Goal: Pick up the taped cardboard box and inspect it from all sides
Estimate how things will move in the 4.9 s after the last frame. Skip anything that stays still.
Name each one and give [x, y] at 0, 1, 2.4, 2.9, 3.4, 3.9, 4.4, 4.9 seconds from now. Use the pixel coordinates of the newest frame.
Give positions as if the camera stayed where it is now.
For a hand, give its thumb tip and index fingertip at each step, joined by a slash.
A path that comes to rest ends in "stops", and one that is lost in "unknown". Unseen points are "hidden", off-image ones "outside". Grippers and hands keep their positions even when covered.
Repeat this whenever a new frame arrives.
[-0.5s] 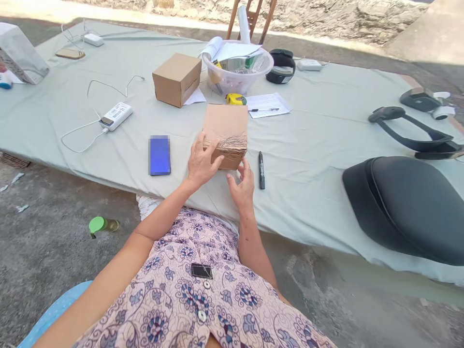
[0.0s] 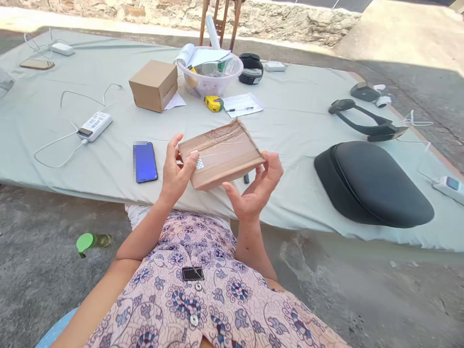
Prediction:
taped cardboard box with scribbles: [221, 155] [223, 153] [210, 156] [218, 154] [222, 157] [238, 154] [213, 151] [221, 153]
left hand: [197, 154]/[185, 135] [214, 170]/[207, 143] [205, 165]/[190, 157] [202, 164]/[197, 177] [209, 177]/[207, 157] [201, 180]/[208, 166] [212, 174]/[192, 144] [193, 159]/[200, 144]
right hand: [221, 183]/[267, 154] [250, 180]/[259, 167] [225, 174]/[230, 164] [238, 172]/[233, 172] [231, 176]/[242, 161] [278, 173]/[279, 165] [224, 177]/[224, 172] [232, 177]/[232, 169]

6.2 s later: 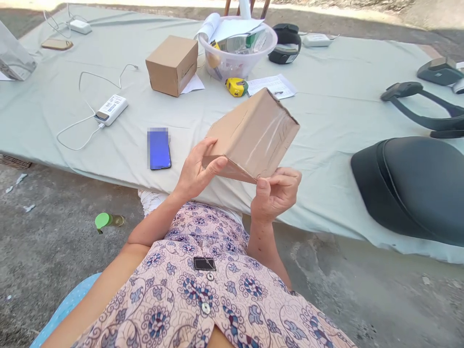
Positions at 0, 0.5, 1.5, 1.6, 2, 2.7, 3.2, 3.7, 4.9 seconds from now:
taped cardboard box with scribbles: [252, 136] [261, 134] [237, 152] [237, 152] [228, 140] [261, 164] [256, 145] [270, 133] [253, 155]
left hand: [222, 155]/[221, 140] [220, 157]/[223, 140] [240, 179]/[210, 135] [241, 181]/[208, 133] [238, 179]/[208, 134] [231, 193]/[229, 154] [198, 151]/[202, 137] [205, 150]/[211, 135] [218, 159]/[218, 135]
right hand: [260, 178]/[263, 182] [258, 181]/[286, 163] [238, 179]/[250, 176] [235, 179]/[247, 177] [242, 182]/[234, 171] [332, 174]/[309, 158] [306, 169]/[295, 161] [312, 177]/[315, 153] [276, 180]/[305, 155]

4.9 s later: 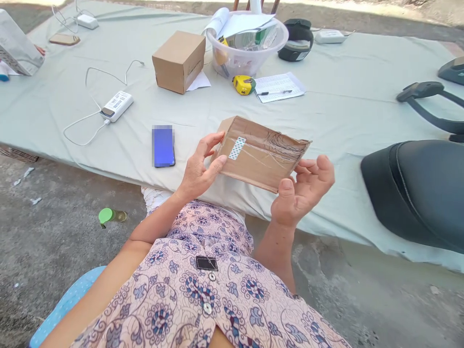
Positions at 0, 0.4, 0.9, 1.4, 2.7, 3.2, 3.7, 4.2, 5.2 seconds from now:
taped cardboard box with scribbles: [260, 155] [250, 165] [245, 155] [240, 140] [232, 135] [228, 142] [231, 125] [249, 126] [242, 127]
left hand: [224, 157]/[224, 133] [225, 152]/[223, 139] [239, 166]/[217, 140] [222, 152]/[204, 125] [199, 152]/[205, 141] [196, 138]/[196, 136] [218, 142]/[199, 110] [232, 145]/[234, 102] [224, 156]/[206, 111]
right hand: [282, 181]/[315, 155] [285, 174]/[292, 157] [248, 167]/[269, 168] [238, 172]/[241, 164] [273, 150]/[266, 160] [252, 166]/[254, 157] [237, 175]/[243, 157] [260, 160]/[264, 151] [262, 146]/[261, 134]

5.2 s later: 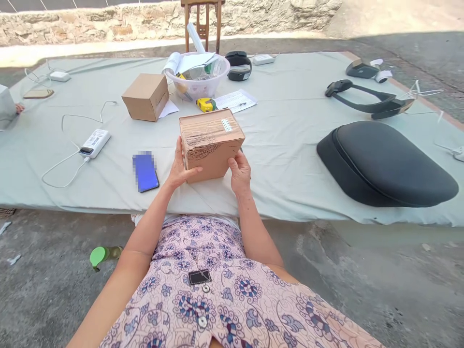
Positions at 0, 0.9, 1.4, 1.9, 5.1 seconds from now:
left hand: [202, 170]/[178, 136] [202, 185]/[185, 148] [202, 160]/[182, 125] [203, 161]/[181, 129] [205, 175]/[183, 144]
right hand: [231, 156]/[228, 146] [222, 159]/[253, 128] [214, 156]/[227, 136] [211, 156]/[225, 135] [249, 156]/[236, 151]

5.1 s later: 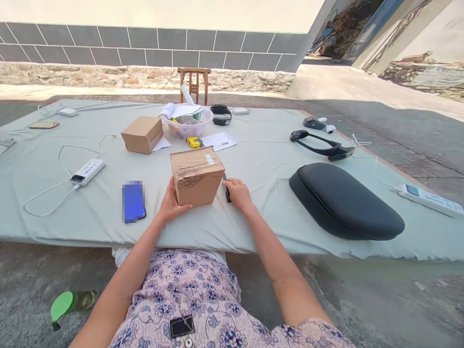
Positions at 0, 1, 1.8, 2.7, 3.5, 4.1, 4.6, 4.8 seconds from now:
left hand: [192, 206]/[172, 175] [194, 206]/[167, 181] [180, 199]/[167, 182] [190, 183]/[187, 170] [187, 180]/[186, 168] stops
right hand: [232, 189]/[221, 183] [230, 190]/[234, 179] [215, 193]/[223, 173] [202, 182]/[202, 173] [204, 180]/[200, 172] [200, 183]/[198, 173] [198, 183]/[199, 174] [202, 187]/[205, 174]

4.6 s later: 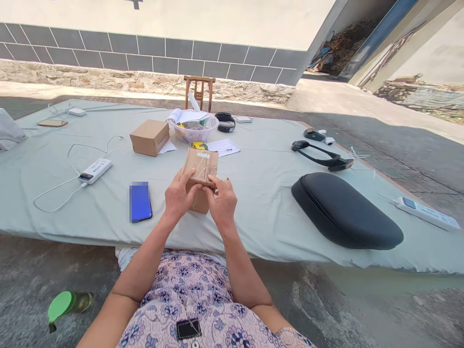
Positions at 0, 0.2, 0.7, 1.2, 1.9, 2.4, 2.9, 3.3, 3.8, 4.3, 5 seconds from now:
black marker pen: [231, 192] [231, 192] [231, 192] [231, 192] [231, 192] [231, 192] [231, 192] [229, 187] [237, 198] [249, 203] [250, 207]
left hand: [197, 184]/[194, 169] [198, 185]/[192, 171] [194, 187]/[177, 167] [191, 203]/[184, 187] [186, 206]/[185, 192] [184, 204]/[176, 186] [208, 175]/[207, 167] [206, 172]/[207, 167] [205, 174]/[207, 167] [201, 180]/[199, 159] [200, 186]/[202, 164]
right hand: [207, 185]/[207, 177] [211, 190]/[214, 178] [210, 192]/[212, 185] [210, 196]/[211, 188] [206, 208]/[206, 198] [210, 211]/[209, 196] [211, 209]/[209, 196] [228, 193]/[226, 189] [238, 199]/[232, 194] [240, 203]/[242, 199] [244, 204]/[242, 199]

